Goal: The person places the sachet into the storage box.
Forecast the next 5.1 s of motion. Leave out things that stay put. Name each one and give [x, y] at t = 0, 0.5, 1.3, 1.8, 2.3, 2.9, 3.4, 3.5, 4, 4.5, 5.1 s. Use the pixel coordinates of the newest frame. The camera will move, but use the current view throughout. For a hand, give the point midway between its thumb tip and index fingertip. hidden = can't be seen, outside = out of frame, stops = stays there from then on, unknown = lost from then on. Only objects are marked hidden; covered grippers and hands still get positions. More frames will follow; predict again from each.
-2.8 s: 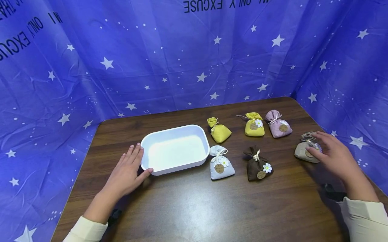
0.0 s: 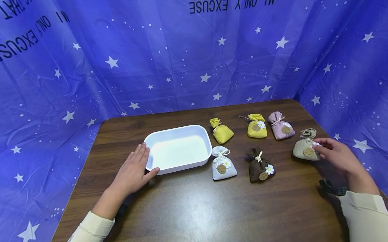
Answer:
beige fabric sachet: [306, 148] [296, 139] [264, 126] [241, 119] [220, 117] [194, 120] [175, 129] [172, 131] [162, 138] [159, 142] [161, 148]
right hand: [314, 145] [304, 135] [271, 120] [247, 113] [224, 110] [196, 114] [176, 123] [172, 124] [161, 132] [157, 136] [159, 139]

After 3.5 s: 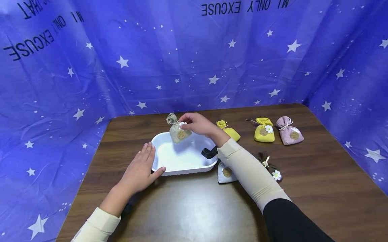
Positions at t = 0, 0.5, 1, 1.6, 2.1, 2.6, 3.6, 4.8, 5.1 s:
beige fabric sachet: [179, 132] [169, 138] [165, 143] [168, 148] stops
right hand: [179, 125] [168, 132] [164, 137] [166, 139] [186, 133] [217, 132] [272, 151] [274, 170] [273, 171]

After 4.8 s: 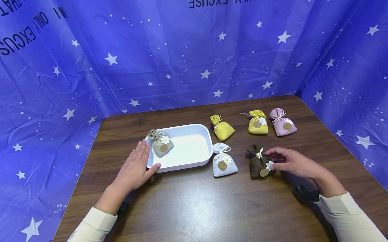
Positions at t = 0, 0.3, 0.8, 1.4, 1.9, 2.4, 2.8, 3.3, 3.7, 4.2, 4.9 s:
dark brown fabric sachet: [260, 165] [260, 165] [259, 164] [252, 158] [244, 152] [235, 146] [229, 143] [221, 137] [213, 134] [207, 134] [190, 135]
right hand: [268, 162] [266, 163] [265, 161] [260, 153] [254, 147] [245, 142] [238, 139] [230, 133] [221, 130] [213, 128] [195, 130]

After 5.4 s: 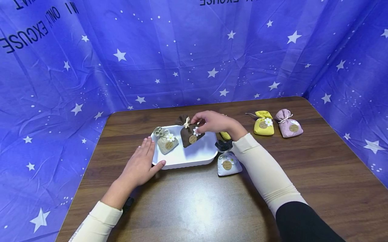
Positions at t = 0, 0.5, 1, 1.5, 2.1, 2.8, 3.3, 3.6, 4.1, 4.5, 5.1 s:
right hand: [194, 129] [189, 132] [187, 134] [189, 129] [195, 127] [214, 136] [226, 144] [232, 151] [234, 157] stops

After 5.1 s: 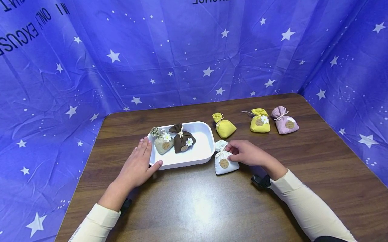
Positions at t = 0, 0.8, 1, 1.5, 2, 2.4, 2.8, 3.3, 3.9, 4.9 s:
white fabric sachet: [226, 161] [227, 160] [229, 158] [232, 150] [229, 144] [225, 139] [216, 135] [206, 134] [197, 134] [196, 134]
right hand: [228, 157] [231, 154] [233, 152] [236, 145] [234, 139] [229, 134] [220, 130] [211, 129] [200, 128] [199, 128]

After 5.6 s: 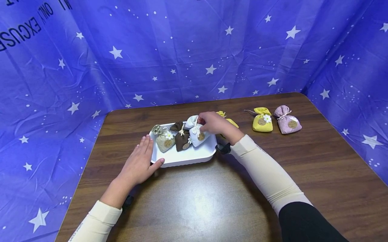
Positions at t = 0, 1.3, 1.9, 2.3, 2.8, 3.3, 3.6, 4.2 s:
right hand: [201, 128] [240, 115] [275, 114] [291, 112] [294, 117] [293, 118] stops

